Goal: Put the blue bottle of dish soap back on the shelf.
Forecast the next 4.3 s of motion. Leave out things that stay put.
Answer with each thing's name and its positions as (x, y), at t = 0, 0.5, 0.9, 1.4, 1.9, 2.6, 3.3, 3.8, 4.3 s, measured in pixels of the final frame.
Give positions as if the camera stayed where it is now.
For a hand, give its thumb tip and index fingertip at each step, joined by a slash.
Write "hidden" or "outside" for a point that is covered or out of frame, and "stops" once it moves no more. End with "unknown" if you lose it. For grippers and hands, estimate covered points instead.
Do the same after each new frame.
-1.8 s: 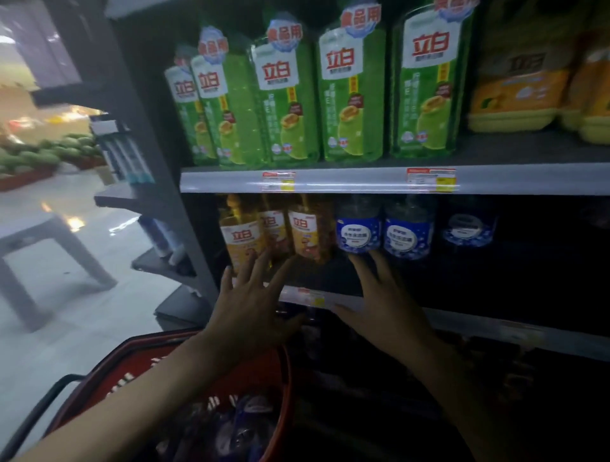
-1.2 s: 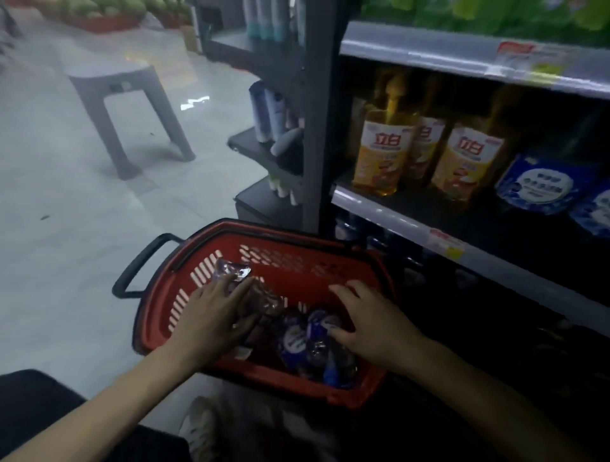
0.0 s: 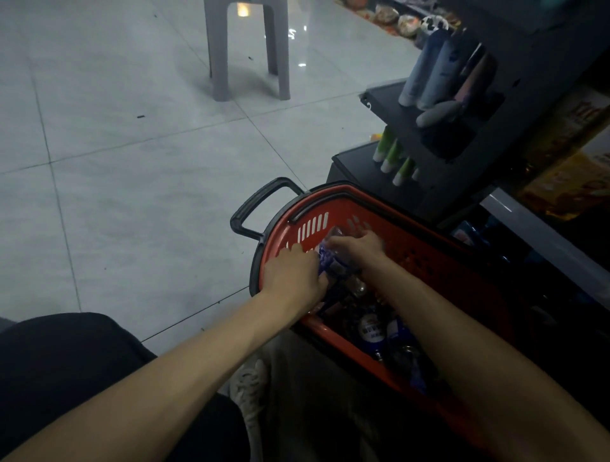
clear dish soap pump bottle with blue label: (337, 267) (436, 243) (492, 239) (582, 283) outside outside outside outside outside
left hand: (326, 268)/(311, 257) (393, 232)/(391, 284) (479, 210)/(494, 236) (595, 301)/(541, 236) outside outside outside outside outside
right hand: (326, 245)/(346, 242) (450, 223)/(486, 204) (480, 266)/(574, 219) (607, 349)/outside outside outside outside outside outside

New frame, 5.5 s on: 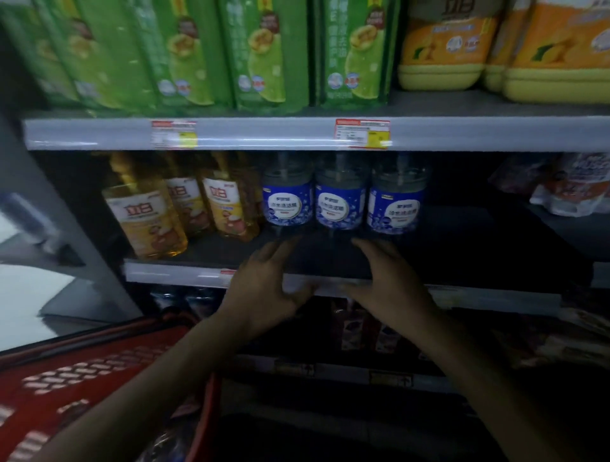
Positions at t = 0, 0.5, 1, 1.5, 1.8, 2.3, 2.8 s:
clear dish soap pump bottle with blue label: (49, 461) (49, 461) (49, 461) outside (48, 459) (62, 459) (51, 448)
left hand: (316, 285)/(300, 238) (78, 445)/(79, 382) outside outside outside outside outside
right hand: (338, 284)/(353, 237) (194, 393)/(197, 325) outside/(125, 424) outside/(80, 422) (33, 453)/(82, 427) (31, 460)/(92, 437) (50, 427)/(101, 415)

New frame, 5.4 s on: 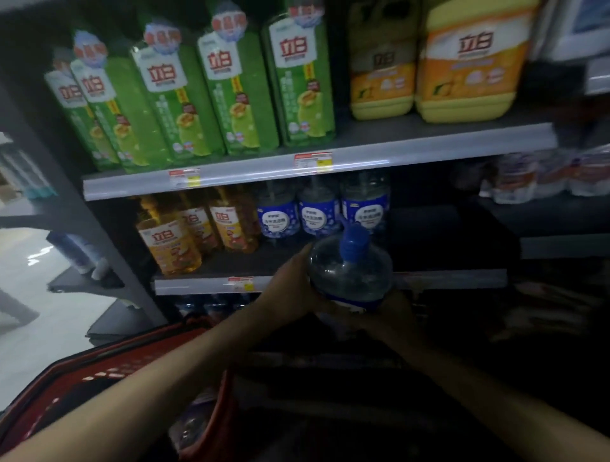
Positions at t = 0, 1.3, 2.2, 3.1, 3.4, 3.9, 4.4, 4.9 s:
clear dish soap pump bottle with blue label: (350, 276) (440, 206) (421, 190) (413, 193) stops
left hand: (348, 312)/(332, 246) (435, 224)/(413, 197) (425, 197)/(407, 194) (421, 217)/(405, 209) (425, 234)/(412, 213) (379, 292)/(379, 228) (299, 313)/(301, 246) (174, 376)/(167, 318)
right hand: (333, 316)/(346, 278) (422, 231)/(445, 207) (415, 204)/(429, 194) (427, 225)/(444, 211) (433, 226)/(448, 211) (390, 270)/(423, 228) (317, 290)/(336, 242) (218, 351)/(224, 299)

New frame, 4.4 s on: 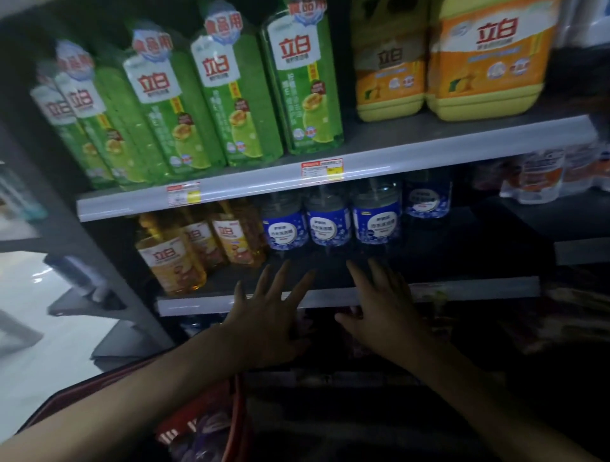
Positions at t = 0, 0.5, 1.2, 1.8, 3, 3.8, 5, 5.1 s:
clear dish soap pump bottle with blue label: hidden (217, 446) (217, 446) (211, 446) (133, 416) (149, 371) (372, 279) (392, 270)
left hand: (315, 339)/(314, 264) (180, 415)/(170, 349) outside/(116, 451) outside/(116, 450) (146, 446)/(135, 409) (163, 393)/(157, 366) (386, 318)/(358, 276) (400, 307)/(374, 265)
right hand: (333, 311)/(351, 256) (227, 382)/(232, 323) outside/(191, 423) outside/(204, 447) (130, 377)/(94, 418) (172, 414)/(166, 358) (362, 313)/(386, 268) (377, 297)/(401, 265)

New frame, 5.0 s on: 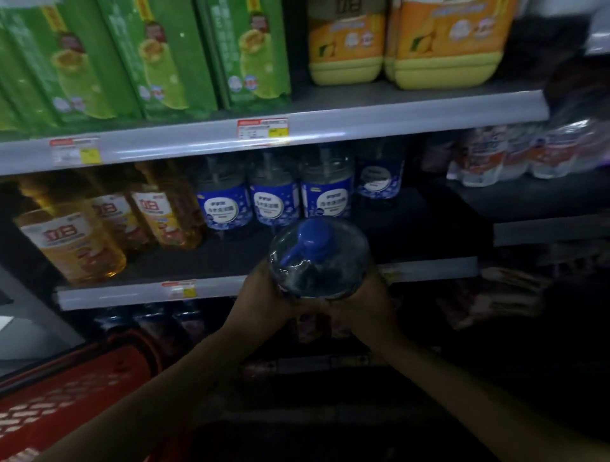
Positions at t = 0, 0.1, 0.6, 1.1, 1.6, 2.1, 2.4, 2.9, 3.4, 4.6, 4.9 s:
clear dish soap pump bottle with blue label: (319, 262) (342, 251) (391, 208) (398, 206) (392, 186) (384, 183) (383, 183) (383, 187) stops
left hand: (333, 306)/(304, 259) (348, 293)/(322, 246) (382, 240)/(364, 194) (391, 234)/(372, 195) (390, 214)/(370, 188) (389, 207)/(367, 187) (387, 206)/(367, 186) (389, 217)/(371, 200) (325, 262)/(319, 229) outside outside
right hand: (307, 300)/(335, 250) (324, 282)/(351, 246) (366, 233)/(400, 198) (378, 225)/(403, 196) (378, 223)/(399, 187) (380, 218)/(394, 187) (380, 218)/(395, 186) (380, 224)/(399, 200) (352, 256)/(358, 229) outside/(86, 445) outside/(110, 457)

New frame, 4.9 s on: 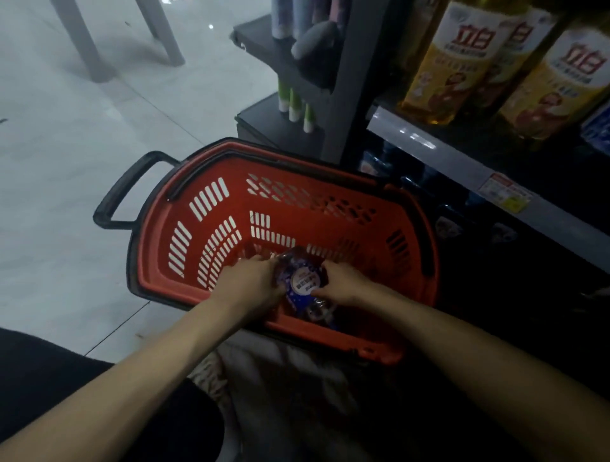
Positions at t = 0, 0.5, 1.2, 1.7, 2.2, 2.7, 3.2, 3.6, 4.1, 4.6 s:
clear dish soap pump bottle with blue label: (304, 284) (301, 284) (305, 263) (338, 226) (419, 224) (478, 211) (566, 250) outside outside outside
left hand: (291, 283)/(283, 264) (266, 273)/(260, 260) (268, 270)/(258, 258) (327, 258)/(314, 197) (415, 258)/(399, 218) (492, 238)/(445, 205) (517, 303)/(503, 240) outside outside outside
right hand: (312, 294)/(325, 276) (286, 313)/(311, 288) (315, 268)/(291, 239) (348, 197)/(313, 191) (461, 192)/(412, 168) (471, 278)/(485, 217) (509, 295)/(522, 230) outside outside outside

